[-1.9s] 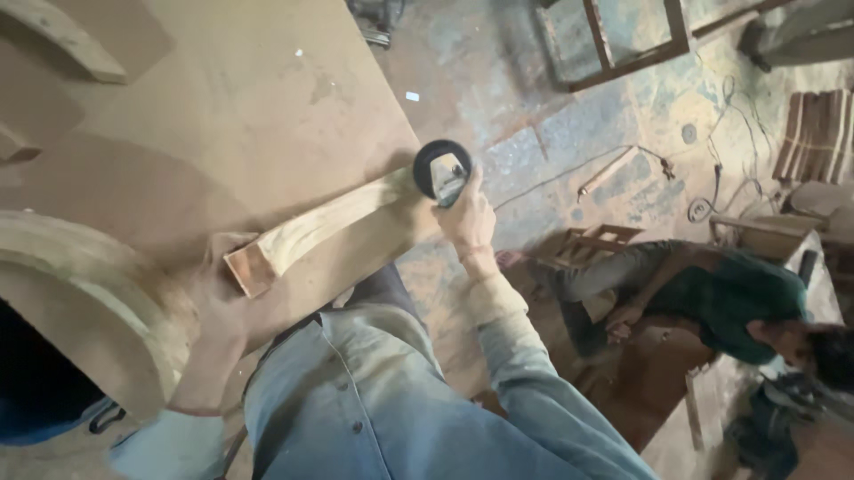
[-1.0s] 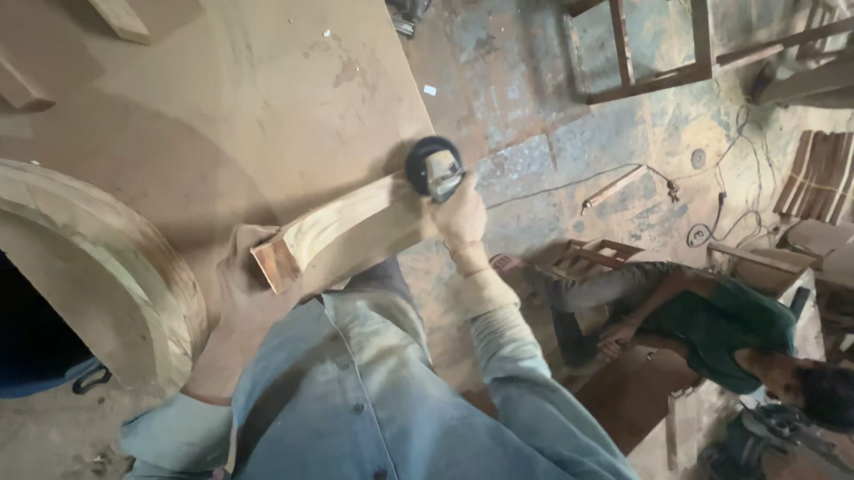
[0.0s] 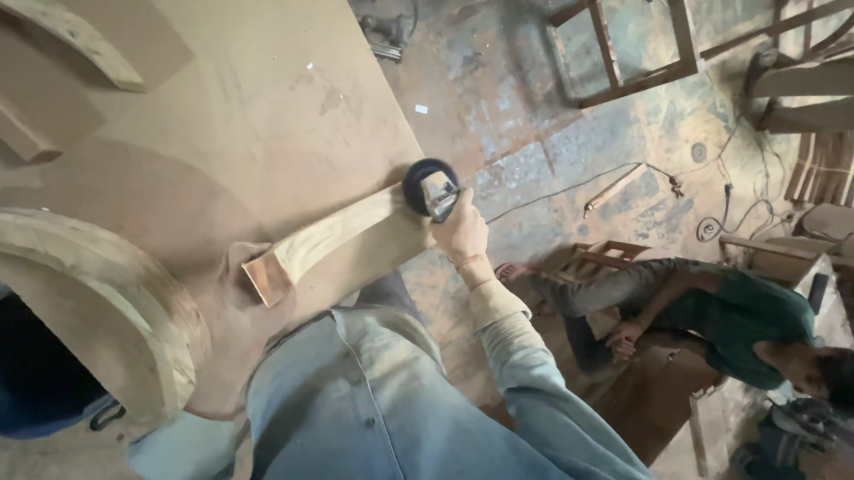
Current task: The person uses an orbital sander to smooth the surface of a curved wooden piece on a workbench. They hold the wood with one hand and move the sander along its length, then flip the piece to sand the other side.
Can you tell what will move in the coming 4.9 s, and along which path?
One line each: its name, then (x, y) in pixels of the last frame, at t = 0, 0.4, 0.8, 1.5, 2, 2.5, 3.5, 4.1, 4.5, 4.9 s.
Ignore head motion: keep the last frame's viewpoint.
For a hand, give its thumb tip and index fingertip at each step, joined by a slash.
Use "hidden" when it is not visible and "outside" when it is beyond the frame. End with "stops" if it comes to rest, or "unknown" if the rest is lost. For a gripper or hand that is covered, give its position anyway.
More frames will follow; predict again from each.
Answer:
corded disc sander with black pad: (439, 196) (393, 224) (381, 227) (376, 219) (404, 204) (436, 184) (439, 193) (385, 224) (393, 223) (449, 192)
curved light wooden piece: (339, 227) (331, 230) (327, 234) (320, 236) (327, 237) (333, 230) (332, 224) (326, 226) (322, 233) (331, 232)
left hand: (285, 278)/(265, 253) (289, 273)/(265, 255) (284, 285)/(261, 257) (285, 278)/(261, 250) (302, 282)/(265, 264) (303, 278)/(266, 260) (283, 277)/(257, 253) (289, 269)/(261, 252) (265, 277)/(244, 261) (264, 284)/(252, 265)
right hand: (434, 215)/(460, 193) (386, 247)/(413, 218) (377, 253)/(400, 213) (368, 250)/(391, 201) (399, 230)/(422, 191) (427, 210)/(456, 181) (437, 214)/(458, 181) (370, 247)/(401, 212) (390, 248)/(413, 214) (443, 210)/(468, 190)

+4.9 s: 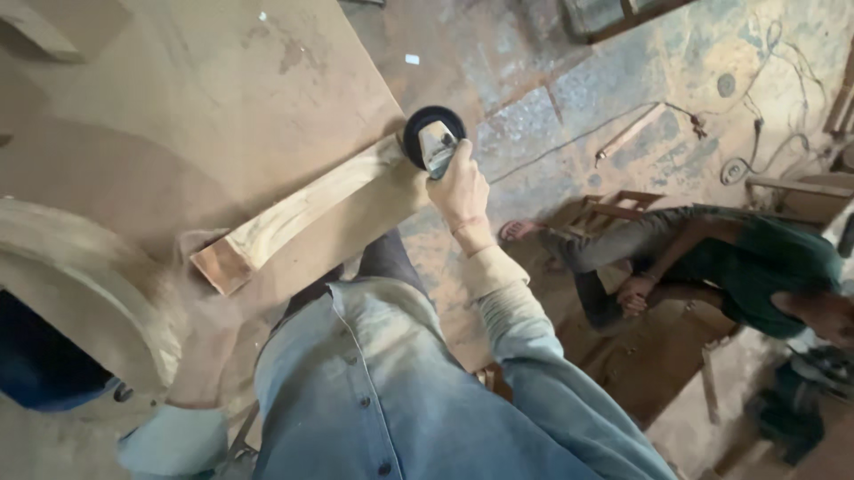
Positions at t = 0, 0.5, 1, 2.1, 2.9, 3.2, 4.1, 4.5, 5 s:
corded disc sander with black pad: (438, 149) (348, 196) (447, 143) (592, 228) (552, 174) (524, 174) (443, 159) (397, 193) (455, 156)
curved light wooden piece: (310, 203) (297, 213) (314, 197) (303, 234) (338, 215) (328, 196) (336, 205) (326, 206) (343, 213)
left hand: (243, 262)/(228, 243) (249, 264)/(222, 240) (241, 256)/(204, 232) (371, 144)/(334, 124) (327, 225)/(306, 222) (304, 194)/(282, 212) (290, 195)/(287, 204) (274, 191)/(266, 205) (267, 219)/(267, 230)
right hand: (433, 170)/(459, 146) (350, 223)/(370, 184) (439, 163)/(474, 130) (556, 230)/(616, 218) (527, 190)/(566, 159) (501, 189)/(529, 164) (437, 183)/(460, 160) (400, 221)/(420, 174) (443, 178)/(470, 149)

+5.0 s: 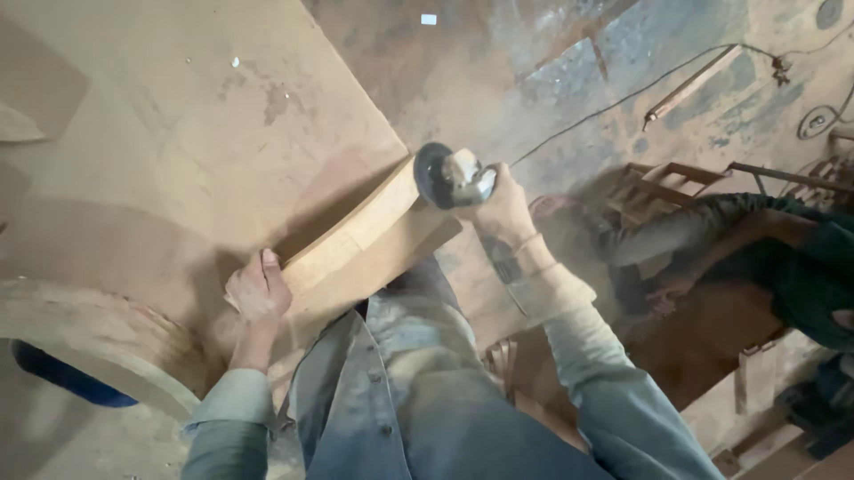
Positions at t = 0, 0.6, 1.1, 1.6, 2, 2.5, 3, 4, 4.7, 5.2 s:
corded disc sander with black pad: (467, 180) (388, 243) (450, 164) (446, 213) (445, 202) (432, 223) (437, 190) (432, 197) (460, 183) (373, 261)
curved light wooden piece: (350, 236) (328, 237) (347, 234) (340, 229) (344, 230) (338, 226) (338, 232) (338, 230) (337, 223) (335, 217)
left hand: (270, 254)/(274, 260) (258, 239)/(261, 238) (263, 255)/(266, 254) (254, 247)/(252, 248) (254, 251)/(256, 256) (258, 238)/(257, 240) (257, 247)/(257, 250) (254, 245)/(254, 243) (234, 252)/(240, 256) (229, 244)/(233, 242)
right hand: (452, 208)/(485, 169) (398, 268)/(407, 223) (441, 195)/(470, 159) (438, 245)/(469, 201) (439, 227)/(464, 184) (425, 256)/(453, 211) (433, 220)/(456, 176) (425, 226)/(450, 182) (446, 212)/(477, 181) (379, 290)/(398, 249)

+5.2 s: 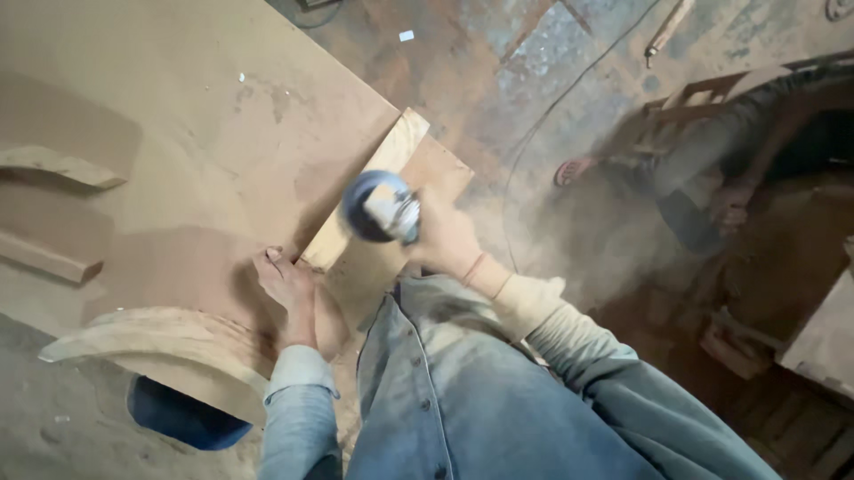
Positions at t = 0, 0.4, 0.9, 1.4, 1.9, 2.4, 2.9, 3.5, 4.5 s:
corded disc sander with black pad: (394, 213) (421, 171) (434, 114) (589, 128) (611, 145) (495, 126) (397, 179) (429, 154) (416, 177)
curved light wooden piece: (358, 203) (353, 204) (357, 211) (401, 244) (398, 237) (355, 195) (351, 216) (354, 209) (348, 202)
left hand: (272, 244)/(276, 246) (279, 253)/(285, 255) (274, 265)/(284, 266) (385, 291)/(360, 275) (410, 241)/(392, 226) (330, 220)/(315, 217) (274, 253)/(290, 252) stops
right hand: (407, 240)/(413, 197) (430, 200)/(440, 146) (434, 143)/(456, 108) (555, 148)/(617, 121) (574, 161)/(632, 133) (484, 155)/(503, 113) (411, 209)/(407, 157) (428, 185)/(440, 134) (422, 207)/(427, 154)

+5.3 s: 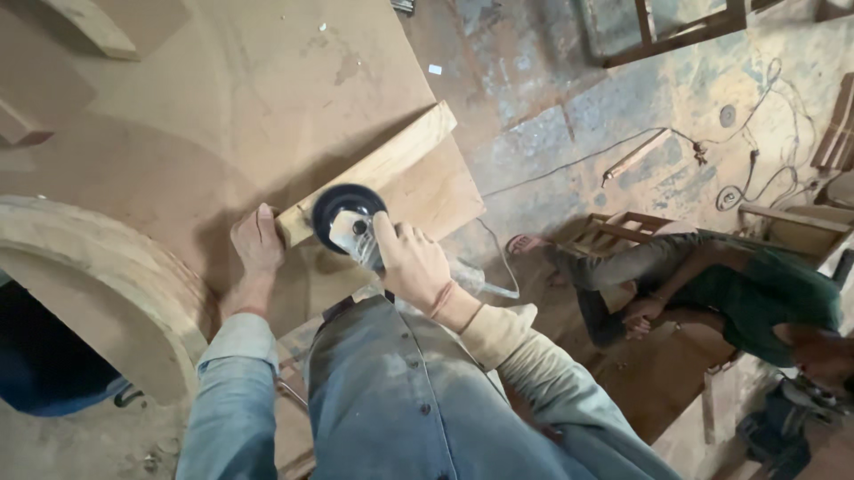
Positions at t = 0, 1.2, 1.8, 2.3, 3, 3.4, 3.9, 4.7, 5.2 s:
corded disc sander with black pad: (363, 240) (359, 196) (476, 122) (573, 159) (633, 254) (638, 229) (618, 193) (388, 196) (460, 141)
curved light wooden piece: (364, 176) (353, 158) (347, 181) (397, 189) (413, 204) (311, 136) (338, 167) (354, 178) (361, 193)
left hand: (266, 203)/(281, 211) (250, 196)/(266, 203) (245, 212)/(256, 222) (351, 263)/(322, 230) (457, 137)/(436, 115) (260, 130)/(263, 111) (273, 207)/(290, 213) (285, 180)/(288, 194) (280, 204)/(287, 218)
right hand: (383, 257)/(383, 216) (369, 222)/(380, 178) (464, 146)/(492, 126) (543, 173)/(596, 157) (602, 253)/(650, 254) (606, 233)/(653, 223) (581, 201)/(642, 176) (398, 221)/(412, 166) (453, 166)/(477, 131)

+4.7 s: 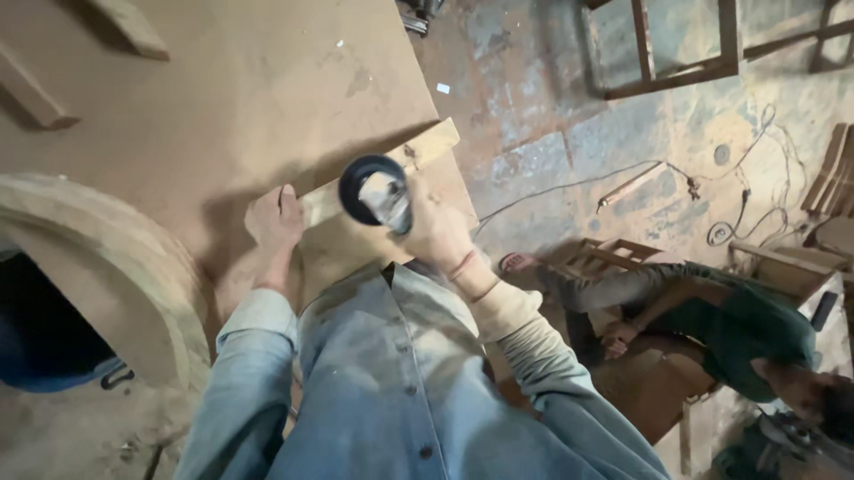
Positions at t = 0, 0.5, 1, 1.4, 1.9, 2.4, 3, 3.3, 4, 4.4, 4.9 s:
corded disc sander with black pad: (387, 203) (459, 158) (441, 176) (403, 206) (471, 157) (476, 160) (382, 219) (472, 165) (398, 226) (448, 171) (437, 180)
curved light wooden piece: (356, 184) (362, 199) (355, 192) (356, 188) (347, 213) (341, 213) (353, 184) (348, 203) (350, 186) (350, 200) (340, 223)
left hand: (291, 180)/(293, 194) (284, 203)/(290, 217) (284, 194)/(289, 210) (286, 195)/(290, 214) (262, 213)/(270, 227) (256, 216)/(261, 232) (273, 196)/(275, 204) (262, 209)/(268, 219) (271, 191)/(277, 205) (268, 207)/(272, 221) (252, 224)/(261, 233)
right hand: (394, 227)/(411, 177) (451, 180)/(475, 150) (430, 202)/(459, 169) (405, 235)/(427, 192) (465, 174)/(481, 157) (469, 181)/(477, 165) (393, 249)/(408, 207) (461, 185)/(481, 164) (399, 250)/(420, 218) (446, 194)/(468, 159) (441, 202)/(459, 161)

